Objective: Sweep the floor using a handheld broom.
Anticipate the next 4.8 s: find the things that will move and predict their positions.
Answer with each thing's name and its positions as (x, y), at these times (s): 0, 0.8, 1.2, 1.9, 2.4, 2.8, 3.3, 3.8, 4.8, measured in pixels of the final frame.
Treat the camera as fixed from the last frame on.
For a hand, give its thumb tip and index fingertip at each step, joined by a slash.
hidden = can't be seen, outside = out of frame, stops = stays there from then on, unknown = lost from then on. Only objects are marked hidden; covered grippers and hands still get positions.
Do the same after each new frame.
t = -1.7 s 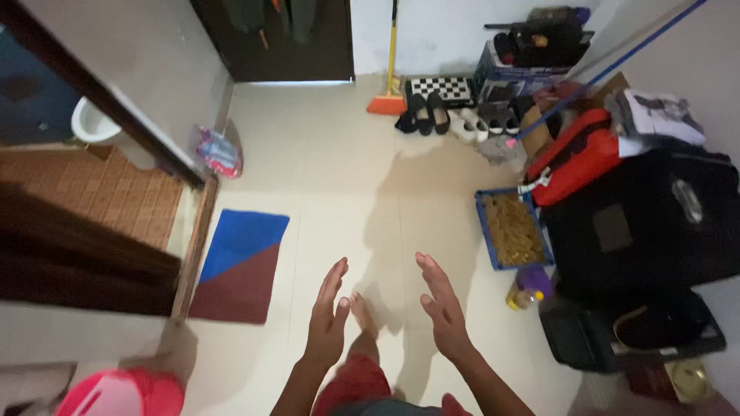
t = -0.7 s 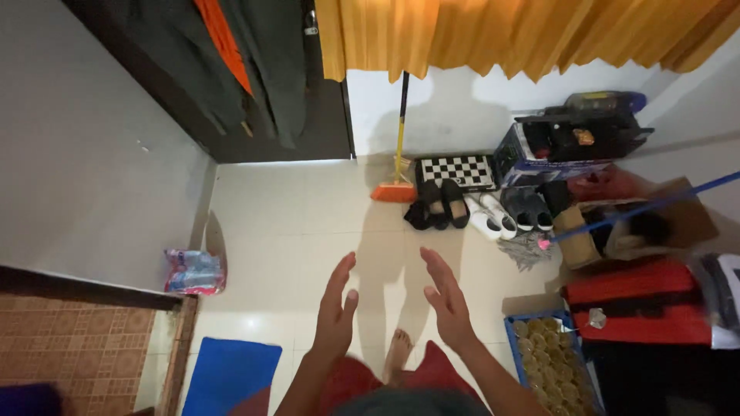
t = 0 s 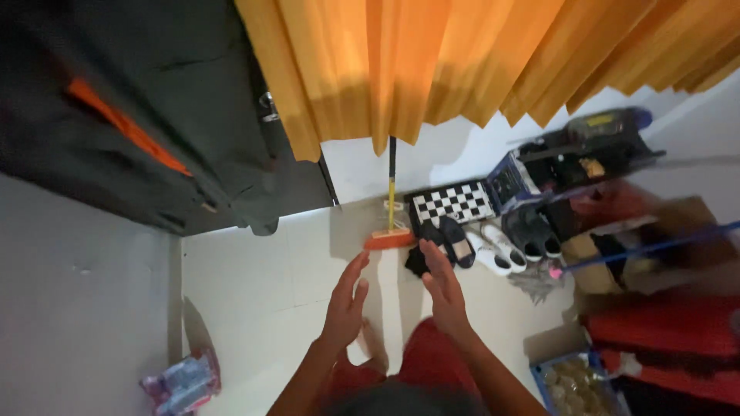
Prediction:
orange broom with yellow and black handle: (391, 194) (391, 194) (394, 195) (381, 233) (383, 280) (395, 337) outside outside outside
left hand: (366, 281)/(365, 254) (384, 172)/(386, 166) (384, 159)/(382, 159) (383, 177)/(386, 177) (399, 242)/(404, 241) (418, 311)/(422, 309) outside outside outside
right hand: (425, 277)/(430, 245) (407, 175)/(412, 165) (389, 162)/(391, 159) (385, 186)/(389, 184) (400, 252)/(405, 249) (413, 318)/(419, 317) outside outside outside

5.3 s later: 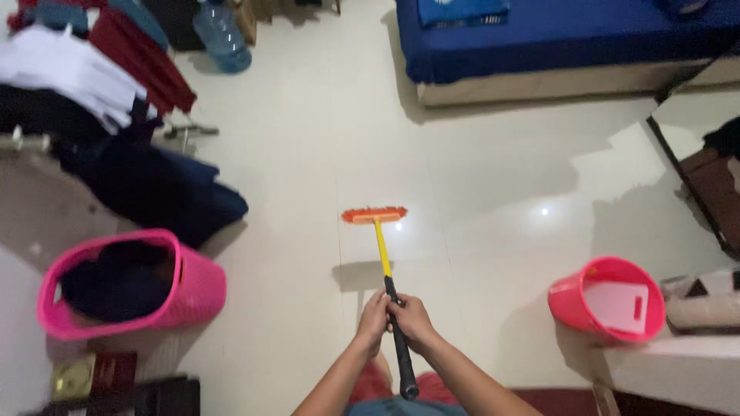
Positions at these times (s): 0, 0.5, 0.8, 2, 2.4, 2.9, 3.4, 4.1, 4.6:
orange broom with yellow and black handle: (388, 278) (380, 169) (374, 106) outside outside outside outside outside outside
left hand: (386, 297)/(388, 287) (378, 180)/(383, 178) (373, 119)/(374, 121) outside outside outside outside outside outside
right hand: (387, 302)/(381, 302) (378, 183)/(373, 186) (372, 115)/(368, 118) outside outside outside outside outside outside

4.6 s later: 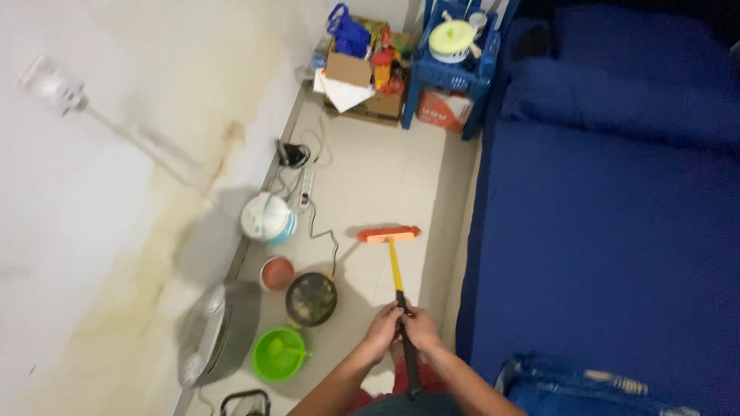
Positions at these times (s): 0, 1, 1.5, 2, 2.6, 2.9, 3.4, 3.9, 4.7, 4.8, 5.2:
orange broom with yellow and black handle: (400, 292) (381, 145) (361, 118) (348, 127) (388, 154) (394, 154) (392, 142) (406, 172) (429, 153) (429, 171) (422, 217)
left hand: (399, 309)/(400, 303) (385, 157)/(386, 160) (363, 128)/(363, 131) (351, 129)/(350, 133) (389, 140)/(387, 145) (393, 151)/(393, 143) (390, 153)/(393, 155) (406, 182)/(409, 185) (428, 156)/(428, 165) (427, 173)/(424, 188) (418, 224)/(420, 226)
right hand: (401, 312)/(397, 317) (385, 158)/(380, 162) (364, 124)/(361, 130) (350, 136)/(352, 137) (390, 171)/(392, 179) (393, 177)/(397, 180) (391, 143)/(393, 147) (406, 178)/(407, 181) (426, 163)/(429, 166) (426, 178)/(429, 183) (415, 229)/(417, 233)

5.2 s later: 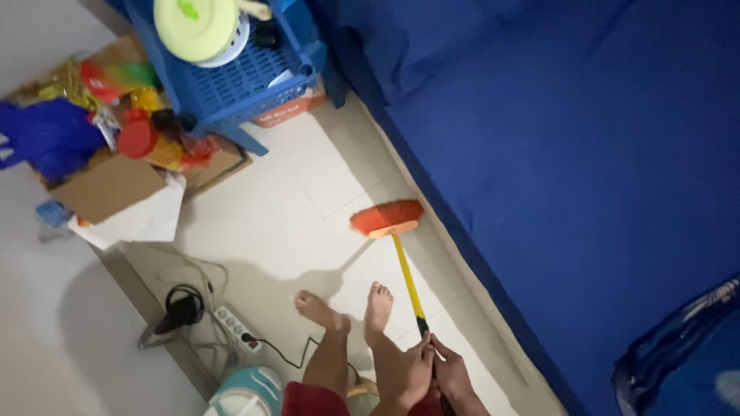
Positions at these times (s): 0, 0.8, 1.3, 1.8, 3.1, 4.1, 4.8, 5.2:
orange broom with yellow and black handle: (420, 315) (325, 267) (377, 353) (246, 304) (372, 371) (364, 278) (417, 384) (355, 257)
left hand: (431, 347)/(429, 332) (332, 292)/(334, 279) (384, 396)/(380, 373) (264, 333)/(259, 317) (359, 391)/(368, 371) (359, 300)/(359, 281) outside/(404, 386) (338, 275)/(338, 254)
right hand: (430, 347)/(431, 337) (331, 295)/(329, 280) (378, 395)/(382, 378) (252, 332)/(250, 316) (357, 409)/(359, 395) (362, 308)/(358, 298) outside/(410, 415) (356, 288)/(350, 283)

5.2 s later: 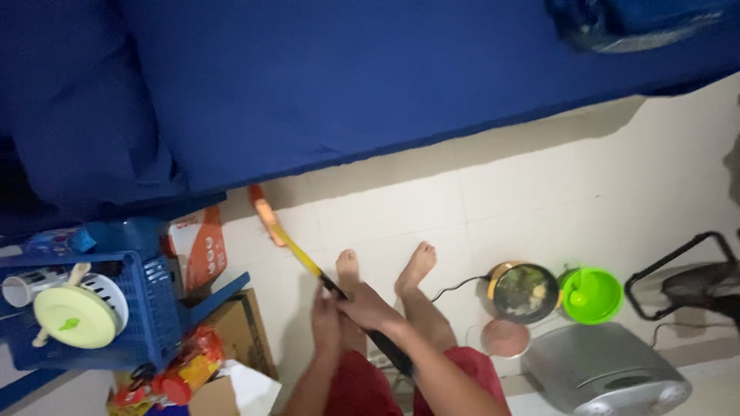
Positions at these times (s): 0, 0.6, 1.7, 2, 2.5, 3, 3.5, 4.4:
orange broom with yellow and black handle: (323, 276) (356, 240) (571, 273) (516, 305) (364, 360) (252, 362) (320, 319) (277, 370)
left hand: (336, 294)/(324, 281) (365, 255)/(366, 252) (561, 291)/(565, 269) (518, 345)/(528, 337) (350, 396)/(353, 386) (256, 364)/(254, 349) (316, 320)/(310, 302) (277, 329)/(297, 319)
right hand: (336, 299)/(336, 297) (365, 260)/(365, 260) (565, 296)/(555, 293) (476, 328)/(474, 314) (325, 336)/(325, 323) (248, 336)/(245, 324) (268, 335)/(265, 322) (282, 359)/(276, 347)

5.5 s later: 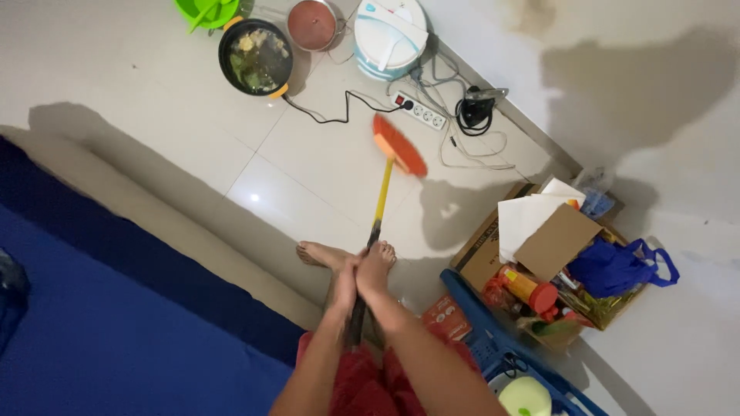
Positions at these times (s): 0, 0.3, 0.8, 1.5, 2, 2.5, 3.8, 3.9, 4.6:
orange broom with yellow and black handle: (378, 221) (377, 202) (302, 235) (183, 201) (240, 242) (204, 223) (204, 193) (184, 183) (197, 142)
left hand: (356, 260)/(365, 250) (356, 240)/(372, 239) (290, 257)/(307, 259) (184, 215)/(203, 210) (246, 282)/(268, 273) (225, 240)/(243, 232) (231, 207)/(239, 207) (197, 193)/(212, 196) (236, 159)/(227, 165)
right hand: (370, 251)/(378, 243) (363, 230)/(375, 227) (278, 260)/(291, 264) (197, 221)/(204, 230) (271, 275)/(268, 253) (206, 237)/(228, 241) (228, 217)/(222, 202) (212, 199)/(206, 186) (219, 174)/(215, 153)

